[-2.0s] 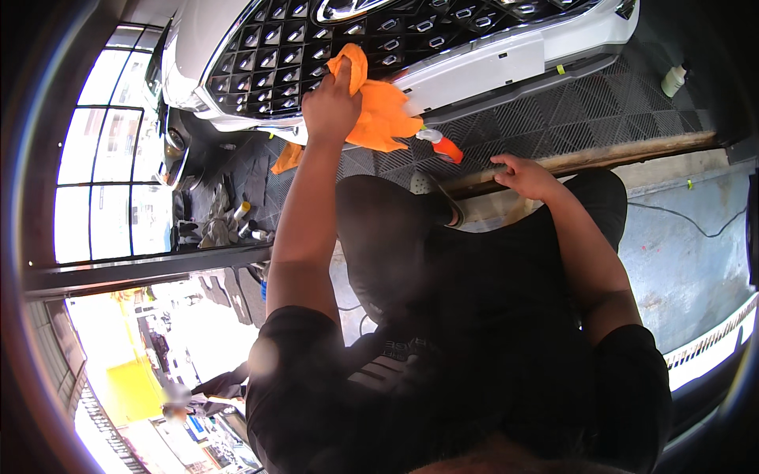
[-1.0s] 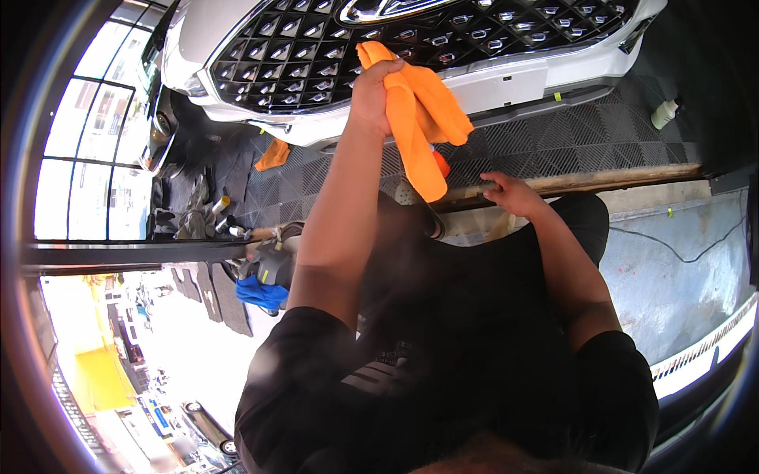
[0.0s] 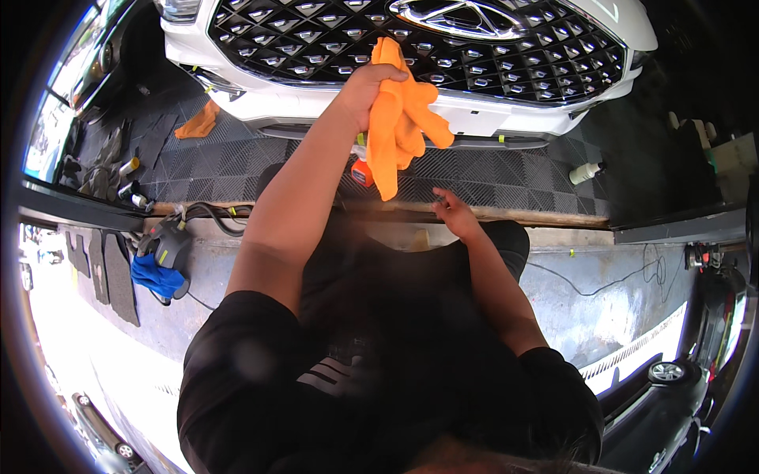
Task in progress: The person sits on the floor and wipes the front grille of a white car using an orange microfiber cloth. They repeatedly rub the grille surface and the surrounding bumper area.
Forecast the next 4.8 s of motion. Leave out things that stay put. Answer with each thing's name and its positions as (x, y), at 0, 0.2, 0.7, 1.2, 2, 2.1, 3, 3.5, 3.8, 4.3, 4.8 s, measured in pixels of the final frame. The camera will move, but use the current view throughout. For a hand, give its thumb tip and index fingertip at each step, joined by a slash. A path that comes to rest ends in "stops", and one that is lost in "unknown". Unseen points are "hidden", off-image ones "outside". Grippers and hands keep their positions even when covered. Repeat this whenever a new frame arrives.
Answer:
orange microfiber cloth: (398, 114) (377, 143) (380, 159) (393, 145) (352, 118) (351, 121) (378, 136) (375, 112) (382, 110) (403, 126) (410, 119)
left hand: (400, 72)/(409, 71) (374, 108)/(401, 99) (366, 106)/(384, 108) (361, 111)/(390, 116) (349, 84)/(363, 69) (351, 87)/(365, 72) (374, 118)/(372, 102) (379, 130)/(375, 113) (388, 135)/(381, 108) (391, 155)/(394, 136) (396, 161)/(397, 133)
right hand: (433, 205)/(436, 192) (456, 168)/(452, 154) (417, 147)/(406, 126) (419, 125)/(406, 97) (354, 78)/(351, 69) (352, 77)/(351, 70) (381, 123)/(384, 92) (368, 98)/(380, 84) (364, 66)/(380, 52) (407, 100)/(410, 71) (421, 91)/(425, 76)

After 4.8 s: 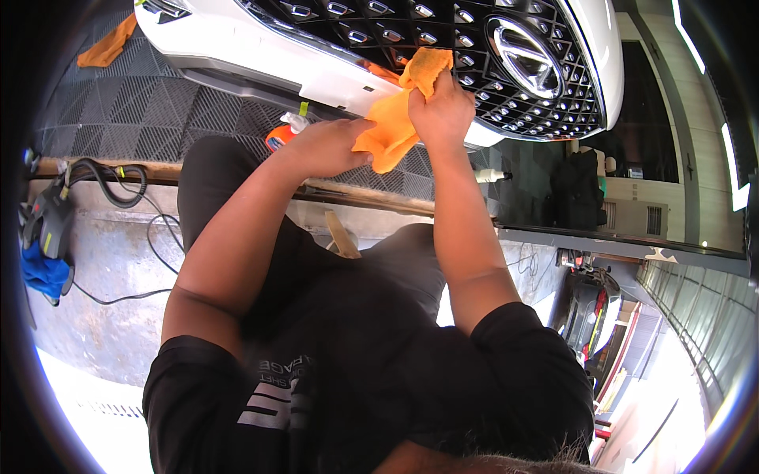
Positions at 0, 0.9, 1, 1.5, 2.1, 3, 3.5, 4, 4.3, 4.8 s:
orange microfiber cloth: (397, 116) (404, 107) (420, 114) (415, 104) (401, 94) (370, 139) (348, 82) (340, 79) (348, 81) (341, 89)
left hand: (367, 158)/(372, 124) (370, 167)/(374, 137) (372, 164)/(377, 133) (369, 165)/(377, 134) (373, 161)/(374, 136) (338, 66)/(342, 68) (319, 52)/(325, 47) (316, 42)/(327, 46) (316, 41)/(327, 44) (310, 37)/(321, 39)
right hand: (421, 91)/(433, 79) (436, 103)/(448, 89) (453, 103)/(465, 90) (464, 89)/(474, 75) (427, 68)/(448, 53) (422, 106)/(389, 90) (373, 51)/(358, 35) (349, 52)/(338, 37) (370, 53)/(357, 28) (355, 65)/(339, 42)

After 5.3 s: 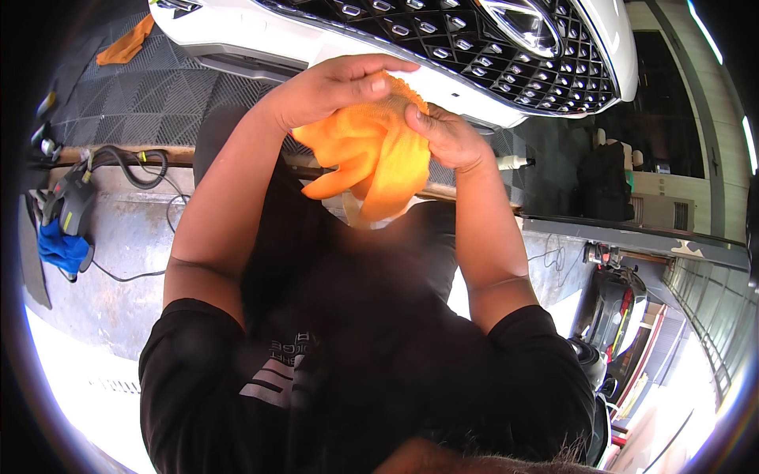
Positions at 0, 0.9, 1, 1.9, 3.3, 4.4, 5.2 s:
orange microfiber cloth: (370, 148) (400, 55) (390, 68) (365, 85) (320, 39) (316, 71) (331, 123)
left hand: (386, 90)/(408, 78) (412, 22)/(412, 24) (405, 26)/(408, 26) (398, 45)/(389, 36) (330, 46)/(326, 13) (311, 41)/(331, 12) (343, 91)/(325, 59)
right hand: (407, 106)/(376, 115) (446, 218)/(456, 198) (443, 216)/(454, 199) (438, 204)/(448, 189) stops

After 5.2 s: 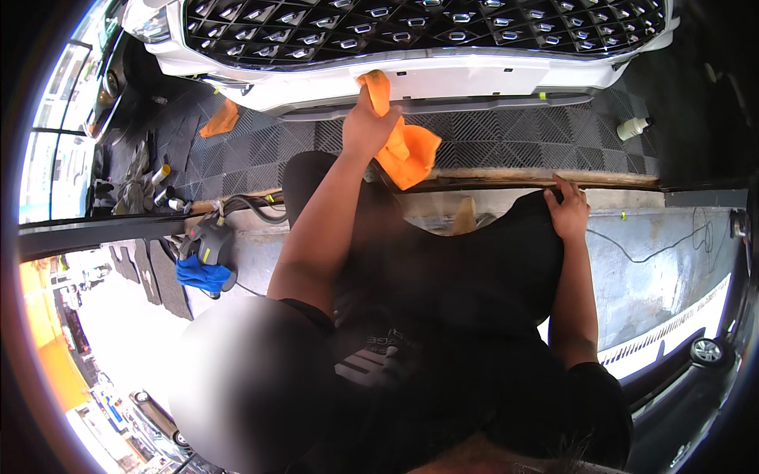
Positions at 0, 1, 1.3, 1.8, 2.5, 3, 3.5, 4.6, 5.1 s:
orange microfiber cloth: (401, 140) (407, 104) (408, 109) (440, 111) (423, 98) (414, 96) (410, 98) (332, 121) (370, 127)
left hand: (398, 109)/(372, 86) (426, 73)/(394, 54) (425, 88)/(393, 62) (429, 60)/(432, 62) (383, 45)/(393, 41) (379, 43)/(393, 36) (408, 65)/(413, 59) (330, 96)/(319, 64) (367, 94)/(330, 75)

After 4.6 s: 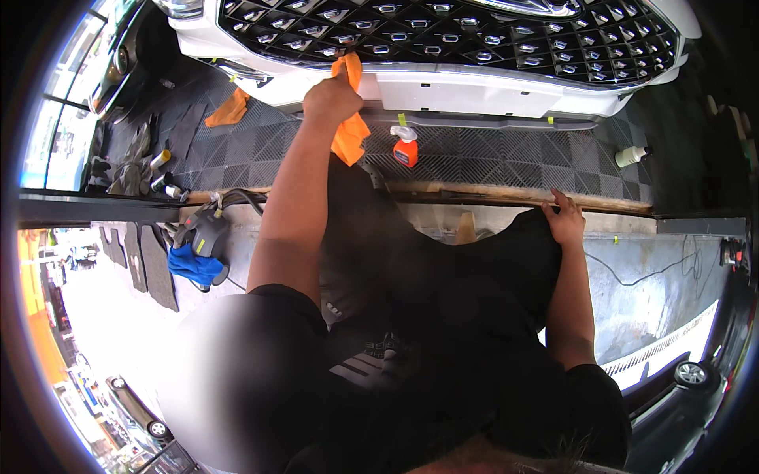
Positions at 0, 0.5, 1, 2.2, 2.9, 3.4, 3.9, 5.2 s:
orange microfiber cloth: (350, 123) (387, 133) (467, 130) (560, 99) (312, 86) (331, 121) (388, 157) (368, 98)
left hand: (351, 99)/(343, 66) (387, 101)/(352, 78) (446, 112)/(452, 81) (555, 123)/(558, 92) (303, 110)/(305, 78) (300, 131)/(320, 92) (350, 119)/(369, 103) (364, 143)/(354, 120)
right hand: (545, 205)/(555, 189) (546, 206)/(554, 193) (550, 211)/(559, 197) (510, 200)/(509, 182) (512, 202)/(512, 184) (494, 172)/(503, 141) (421, 155)/(413, 140) (370, 81)/(370, 69)

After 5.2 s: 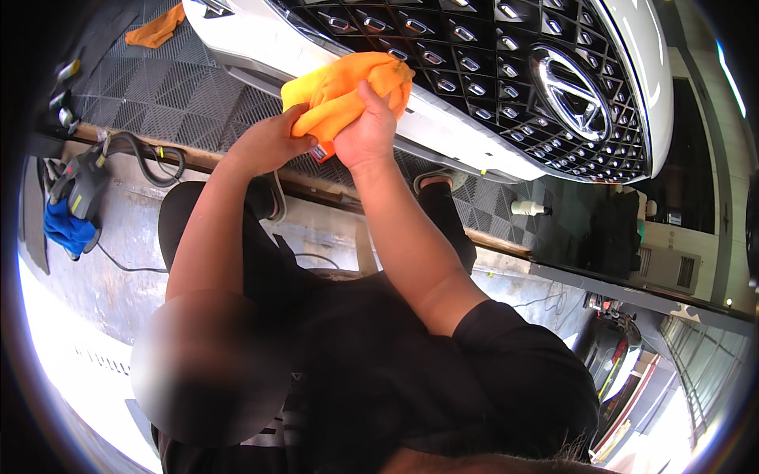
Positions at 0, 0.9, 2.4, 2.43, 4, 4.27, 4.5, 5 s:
orange microfiber cloth: (344, 95) (357, 106) (336, 87) (337, 89) (386, 122) (392, 133) (386, 135) (400, 146)
left hand: (313, 143)/(308, 108) (330, 140)/(335, 116) (329, 147)/(331, 129) (330, 146)/(333, 128) (414, 56)/(422, 67) (406, 82)/(412, 81) (414, 76)/(416, 77) (409, 102)/(404, 84)
right hand: (364, 82)/(365, 64) (369, 94)/(396, 75) (369, 58)/(373, 48) (368, 60)/(368, 50) (449, 259)/(459, 243) (451, 262)/(460, 249) (446, 259)/(455, 247) (450, 255)/(458, 243)

